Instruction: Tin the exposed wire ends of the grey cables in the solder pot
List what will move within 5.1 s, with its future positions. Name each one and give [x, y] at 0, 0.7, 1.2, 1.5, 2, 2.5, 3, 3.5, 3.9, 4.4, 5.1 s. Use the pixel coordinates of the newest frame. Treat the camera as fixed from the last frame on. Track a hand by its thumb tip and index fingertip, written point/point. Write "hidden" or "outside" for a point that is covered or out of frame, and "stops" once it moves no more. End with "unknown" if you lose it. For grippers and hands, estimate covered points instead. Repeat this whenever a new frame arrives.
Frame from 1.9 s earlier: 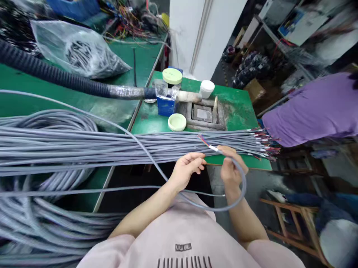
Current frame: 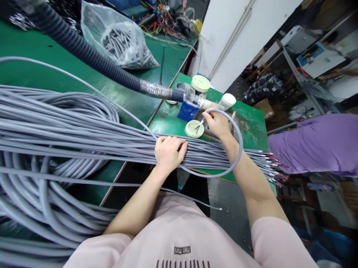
grey cable with stripped wire ends: [144, 127] [146, 129] [145, 130] [146, 129] [165, 144] [169, 150] [170, 152] [163, 149] [162, 148] [162, 148] [161, 145]
left hand: [186, 142]/[186, 144] [187, 143]/[187, 143] [187, 142]/[187, 143] [187, 142]/[186, 143] [227, 180]/[225, 187] [238, 188]/[230, 201] [241, 195]/[231, 207] [225, 177]/[221, 177] [225, 175]/[221, 175] [226, 176]/[221, 179] [219, 172]/[217, 171]
right hand: [204, 112]/[202, 116] [239, 112]/[236, 116] [233, 114]/[230, 116] [242, 113]/[238, 116] [234, 193]/[237, 189] [230, 208]/[230, 204] [238, 210]/[224, 218] [221, 198]/[216, 208] [218, 196]/[213, 205] [225, 187]/[216, 184] [235, 166]/[233, 170]

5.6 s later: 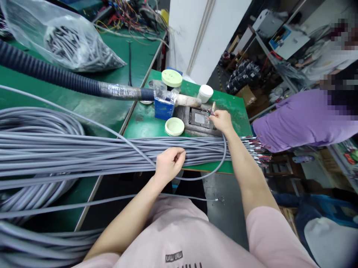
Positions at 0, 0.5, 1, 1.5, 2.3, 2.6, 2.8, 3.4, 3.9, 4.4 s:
grey cable with stripped wire ends: [131, 144] [130, 143] [130, 143] [137, 149] [138, 151] [140, 153] [137, 152] stops
grey cable with stripped wire ends: hidden hidden hidden hidden hidden hidden hidden hidden [157, 171] [144, 181]
left hand: [183, 153]/[186, 154] [183, 153]/[185, 155] [183, 153]/[184, 155] [184, 154]/[184, 155] [185, 155]/[185, 156] [199, 166]/[200, 165] [205, 171]/[205, 162] [205, 176]/[208, 163] [208, 172]/[207, 171] [221, 181]/[217, 180]
right hand: [211, 117]/[212, 120] [206, 118]/[207, 119] [207, 121]/[206, 124] [213, 162]/[211, 146] [224, 177]/[218, 163] [235, 190]/[234, 190] [225, 194]/[223, 189] [202, 190]/[199, 190] [232, 169]/[222, 169] [211, 191]/[204, 194]

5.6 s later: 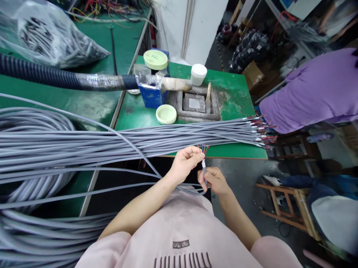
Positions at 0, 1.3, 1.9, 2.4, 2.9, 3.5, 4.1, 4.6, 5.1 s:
right hand: [204, 173]/[199, 182] [209, 169]/[205, 179] [208, 168]/[205, 178] [208, 168]/[205, 178] [210, 167]/[207, 178] [208, 168]/[205, 178] stops

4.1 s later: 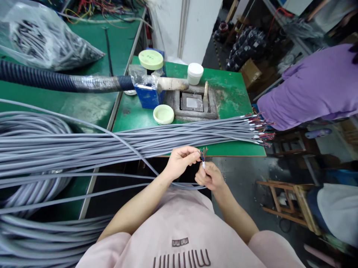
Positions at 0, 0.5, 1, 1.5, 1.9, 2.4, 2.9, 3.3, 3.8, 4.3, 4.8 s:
left hand: [200, 154]/[200, 155] [200, 151]/[199, 151] [204, 158]/[199, 156] [202, 159]/[198, 157] [198, 157]/[194, 160] [196, 159]/[196, 159] [194, 157]/[193, 159] [193, 157]/[193, 163] [197, 163]/[196, 162] [196, 159]/[194, 161] [196, 157]/[191, 159]
right hand: [206, 167]/[204, 176] [205, 167]/[204, 176] [204, 166]/[202, 176] [203, 166]/[201, 176] [202, 167]/[201, 178] [200, 169]/[200, 179] [200, 168]/[199, 177] [200, 170]/[199, 180] [199, 170]/[198, 181] [199, 168]/[200, 178] [191, 166]/[197, 154]

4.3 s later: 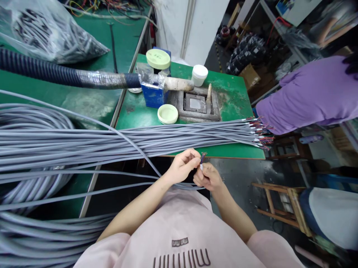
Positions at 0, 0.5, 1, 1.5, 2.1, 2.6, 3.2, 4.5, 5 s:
grey cable with stripped wire ends: [128, 173] [127, 172] [127, 172] [120, 172] [118, 172] [119, 172] [127, 171] [132, 169] [124, 178]
left hand: [201, 159]/[199, 162] [200, 157]/[195, 160] [200, 155]/[197, 156] [169, 138]/[170, 140] [171, 139]/[174, 139] [171, 139]/[173, 139] [171, 139]/[173, 140] [173, 138]/[174, 138] [184, 143]/[183, 141]
right hand: [204, 169]/[203, 179] [195, 166]/[201, 154] [203, 156]/[202, 156] [196, 121]/[199, 128] [170, 109]/[174, 113] [184, 100]/[187, 104] [202, 102]/[202, 104] [203, 99]/[203, 102] [210, 137]/[210, 138]

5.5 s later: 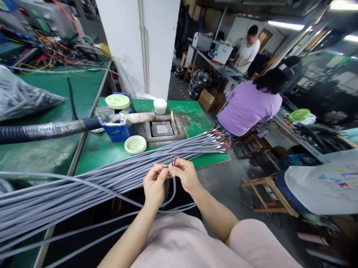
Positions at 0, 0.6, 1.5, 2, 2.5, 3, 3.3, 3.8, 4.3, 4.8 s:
grey cable with stripped wire ends: [106, 222] [114, 222] [93, 228] [88, 230] [89, 230] [91, 229] [90, 229] [91, 228] [92, 227] [113, 193]
left hand: [167, 169]/[166, 168] [160, 170]/[159, 171] [168, 173]/[170, 172] [178, 183]/[178, 182] [178, 178]/[179, 180] [171, 175]/[172, 177] [174, 176]/[173, 179] [168, 172]/[169, 173] [157, 179]/[159, 167] [164, 172]/[166, 163]
right hand: [168, 168]/[171, 171] [168, 171]/[167, 174] [171, 175]/[170, 169] [172, 164]/[174, 169] [178, 156]/[179, 159] [181, 159]/[181, 164] [167, 164]/[170, 167] [175, 163]/[171, 164] [175, 165]/[167, 160] [203, 121]/[197, 115]

